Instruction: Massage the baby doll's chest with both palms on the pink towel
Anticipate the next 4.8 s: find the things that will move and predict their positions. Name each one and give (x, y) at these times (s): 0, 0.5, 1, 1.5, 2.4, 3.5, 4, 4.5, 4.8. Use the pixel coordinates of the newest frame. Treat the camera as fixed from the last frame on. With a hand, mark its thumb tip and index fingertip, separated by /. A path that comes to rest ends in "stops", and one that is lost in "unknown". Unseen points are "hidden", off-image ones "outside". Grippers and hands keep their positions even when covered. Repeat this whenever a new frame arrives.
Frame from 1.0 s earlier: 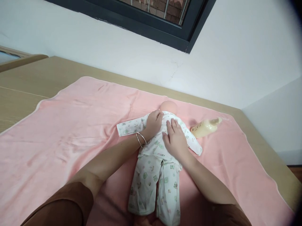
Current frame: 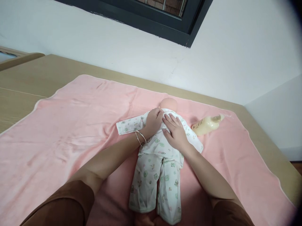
left hand: (161, 111)/(163, 116) (161, 117)/(164, 112) (166, 119)/(164, 116) (167, 118)/(166, 116) (166, 119)/(164, 121) (165, 119)/(164, 121) (165, 120)/(164, 122) (164, 120)/(164, 118) (164, 119)/(164, 116)
right hand: (163, 129)/(161, 119) (170, 125)/(171, 118) (170, 124)/(172, 118) (170, 124)/(171, 113) stops

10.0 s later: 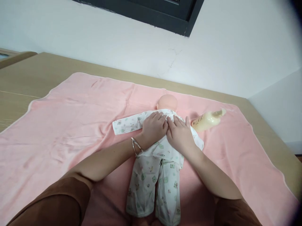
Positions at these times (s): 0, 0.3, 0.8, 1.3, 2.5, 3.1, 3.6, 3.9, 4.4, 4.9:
baby doll in white patterned pajamas: (159, 146) (159, 146) (159, 146) (159, 145) (159, 142) (159, 138) (159, 141) stops
left hand: (164, 120)/(165, 118) (164, 120)/(164, 113) (164, 120)/(161, 110) (163, 115)/(165, 110) (164, 117)/(167, 110) (163, 116)/(165, 109) (213, 119)/(220, 127) (203, 107)/(218, 116) (201, 105)/(211, 111) (190, 114)/(203, 120)
right hand: (169, 126)/(166, 116) (169, 123)/(168, 112) (169, 122)/(170, 113) (168, 122)/(170, 109) (162, 129)/(161, 115) (163, 127)/(161, 114) unknown

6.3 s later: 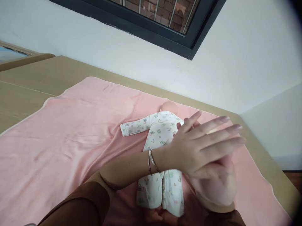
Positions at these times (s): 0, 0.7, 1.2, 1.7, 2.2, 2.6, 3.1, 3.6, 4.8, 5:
left hand: (233, 164)/(245, 147) (172, 113)/(172, 120) (164, 112)/(166, 117) (166, 115)/(167, 121) (165, 117)/(167, 121) (164, 114)/(168, 115) (164, 113)/(167, 115) (164, 114)/(167, 116) (167, 122)/(164, 114) (167, 122)/(167, 116)
right hand: (200, 156)/(218, 131) (194, 126)/(185, 113) (168, 125)/(162, 119) (171, 127)/(164, 125) (168, 128)/(164, 124) (162, 134)/(162, 122) (160, 135)/(162, 122) (167, 129)/(169, 119) (171, 123)/(175, 117) (171, 123)/(173, 116)

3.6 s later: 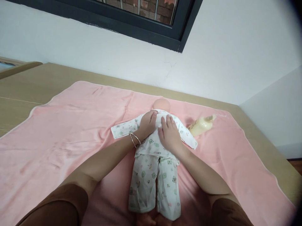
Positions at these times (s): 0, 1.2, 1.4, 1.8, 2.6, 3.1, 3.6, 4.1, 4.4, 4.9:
left hand: (155, 112)/(159, 114) (159, 121)/(156, 113) (159, 121)/(159, 114) (160, 123)/(161, 121) (160, 122)/(159, 114) (161, 125)/(162, 118) (160, 122)/(160, 114) stops
right hand: (159, 129)/(161, 118) (164, 121)/(168, 115) (164, 122)/(166, 114) (165, 126)/(166, 119) (165, 123)/(168, 115) (166, 125)/(167, 118) (165, 122)/(167, 115) stops

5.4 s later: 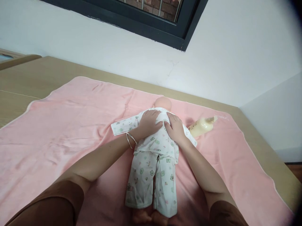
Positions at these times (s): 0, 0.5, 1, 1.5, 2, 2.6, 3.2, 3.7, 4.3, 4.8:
right hand: (165, 122)/(166, 113) (165, 123)/(166, 114) (165, 121)/(167, 113) (165, 122)/(166, 117) (165, 126)/(166, 119) (164, 122)/(168, 114) stops

